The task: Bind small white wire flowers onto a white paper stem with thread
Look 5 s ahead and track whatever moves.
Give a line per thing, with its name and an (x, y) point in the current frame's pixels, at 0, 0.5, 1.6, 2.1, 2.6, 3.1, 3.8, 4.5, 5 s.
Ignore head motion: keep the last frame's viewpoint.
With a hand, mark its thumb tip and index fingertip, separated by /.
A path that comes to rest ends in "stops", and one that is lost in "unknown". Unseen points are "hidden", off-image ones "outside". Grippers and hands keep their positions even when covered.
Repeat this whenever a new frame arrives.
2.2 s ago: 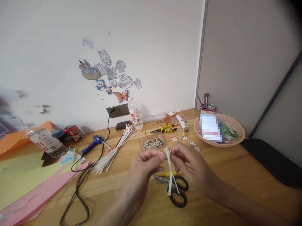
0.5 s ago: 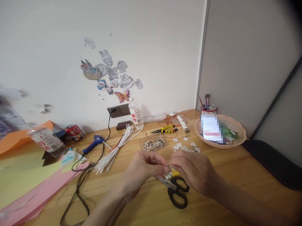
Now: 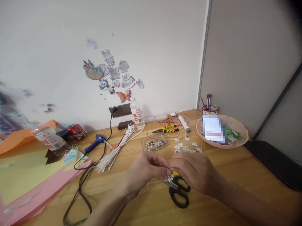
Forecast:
white paper cord bundle: (170, 179) (170, 181) (167, 169) (167, 168) (167, 168) (168, 167) (167, 171) (169, 164) (169, 162)
left hand: (175, 174)/(173, 169) (177, 176)/(173, 173) (170, 162)/(167, 162) (169, 163)/(166, 162) (169, 162)/(167, 161) (168, 162)/(165, 161) (167, 168)/(165, 165) (170, 159)/(164, 158) (170, 159)/(166, 158)
right hand: (175, 168)/(172, 169) (173, 168)/(172, 172) (170, 163)/(164, 160) (170, 162)/(164, 158) (173, 160)/(171, 164) (175, 164)/(172, 167) (175, 171)/(171, 171) (170, 172)/(167, 158) (171, 165)/(170, 161)

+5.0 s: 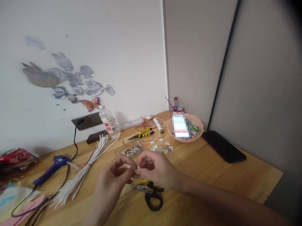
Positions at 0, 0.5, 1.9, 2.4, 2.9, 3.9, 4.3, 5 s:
white paper cord bundle: (138, 169) (134, 169) (139, 170) (134, 179) (134, 182) (132, 175) (134, 171) (135, 176)
left hand: (138, 166)/(134, 166) (135, 163)/(129, 164) (134, 172)/(139, 167) (127, 192)/(136, 180) (128, 204)/(136, 184) (128, 185)/(137, 181) (124, 177)/(127, 177) (127, 172)/(125, 176)
right hand: (140, 172)/(139, 168) (138, 167)/(137, 164) (145, 168)/(142, 172) (151, 173)/(145, 175) (149, 177)/(147, 181) (137, 187)/(143, 187) (140, 176)/(145, 187) (141, 186)/(151, 199)

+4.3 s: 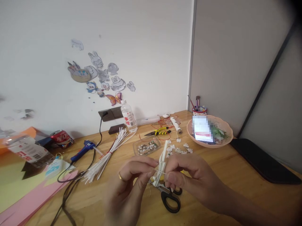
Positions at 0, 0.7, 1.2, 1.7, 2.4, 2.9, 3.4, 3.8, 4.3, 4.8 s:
white paper cord bundle: (160, 168) (161, 173) (157, 171) (157, 176) (161, 183) (164, 195) (162, 197) (162, 185) (162, 180) (163, 176)
left hand: (149, 172)/(154, 173) (151, 168)/(151, 172) (151, 165)/(150, 170) (156, 162)/(154, 163) (160, 169)/(155, 168) (165, 180)/(163, 177) (161, 186)/(163, 182) (160, 175)/(159, 173) (160, 173)/(156, 170) (163, 175)/(159, 174)
right hand: (167, 175)/(172, 187) (169, 186)/(179, 202) (166, 182)/(174, 195) (162, 165)/(165, 172) (164, 168)/(169, 174) (162, 178)/(167, 182) (157, 178)/(165, 185) (161, 162)/(159, 168) (164, 172)/(158, 173) (166, 161)/(167, 168)

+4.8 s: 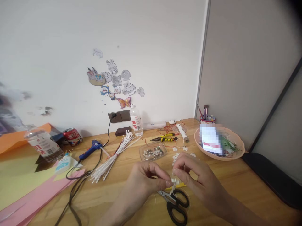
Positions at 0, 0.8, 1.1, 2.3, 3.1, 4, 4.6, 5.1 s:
white paper cord bundle: (174, 185) (166, 197) (165, 191) (169, 196) (170, 176) (166, 178) (164, 161) (165, 165)
left hand: (173, 183)/(170, 182) (177, 193)/(173, 189) (173, 184)/(174, 185) (172, 178)/(169, 178) (171, 173)/(172, 173) (167, 169)/(170, 167) (156, 164)/(154, 161) (166, 172)/(167, 173)
right hand: (176, 169)/(177, 177) (171, 177)/(173, 185) (171, 172)/(172, 179) (172, 172)/(169, 175) (166, 180)/(166, 185) (170, 175)/(167, 177) (174, 171)/(174, 170) (172, 180)/(175, 180)

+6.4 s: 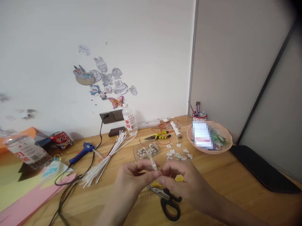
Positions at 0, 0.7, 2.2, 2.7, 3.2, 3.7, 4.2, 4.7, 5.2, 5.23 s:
white paper cord bundle: (155, 166) (154, 165) (153, 164) (158, 171) (161, 170) (162, 172) (163, 170) (165, 178) (167, 185) (167, 185)
left hand: (162, 171)/(160, 170) (159, 166)/(157, 167) (155, 163)/(155, 165) (158, 171)/(158, 173) (157, 168)/(157, 170) (160, 169)/(159, 172) (161, 169)/(161, 169) (164, 176)/(159, 180) (166, 189)/(160, 178) (166, 188)/(161, 179)
right hand: (162, 177)/(164, 186) (164, 175)/(167, 182) (162, 169)/(160, 172) (166, 165)/(165, 168) (165, 164)/(163, 164) (166, 165)/(163, 167) (165, 169)/(167, 176) (166, 176)/(169, 186) (167, 173)/(171, 182) (167, 173)/(170, 181)

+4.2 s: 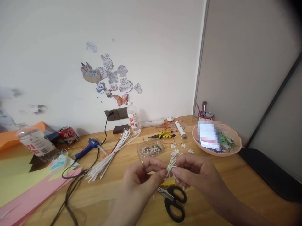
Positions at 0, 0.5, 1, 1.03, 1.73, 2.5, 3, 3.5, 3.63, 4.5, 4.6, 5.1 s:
white paper cord bundle: (169, 170) (173, 178) (174, 185) (174, 186) (167, 183) (168, 181) (173, 182) (167, 178) (168, 184) (168, 182) (170, 181) (171, 186)
left hand: (168, 169)/(167, 169) (172, 177)/(166, 180) (174, 190)/(167, 178) (174, 189)/(168, 180) (169, 176)/(165, 177) (166, 177)/(175, 174) (169, 180)/(175, 185) (167, 175)/(169, 181) (165, 172)/(167, 180) (169, 180)/(170, 183) (170, 182)/(176, 186) (166, 173)/(167, 177)
right hand: (172, 169)/(174, 176) (173, 177)/(177, 186) (174, 174)/(179, 182) (174, 173)/(178, 182) (171, 178)/(175, 188) (171, 180)/(177, 189) (172, 175)/(168, 162) (178, 168)/(181, 178) (177, 168)/(181, 179) (173, 171)/(178, 179) (172, 169)/(176, 177) (173, 164)/(178, 174)

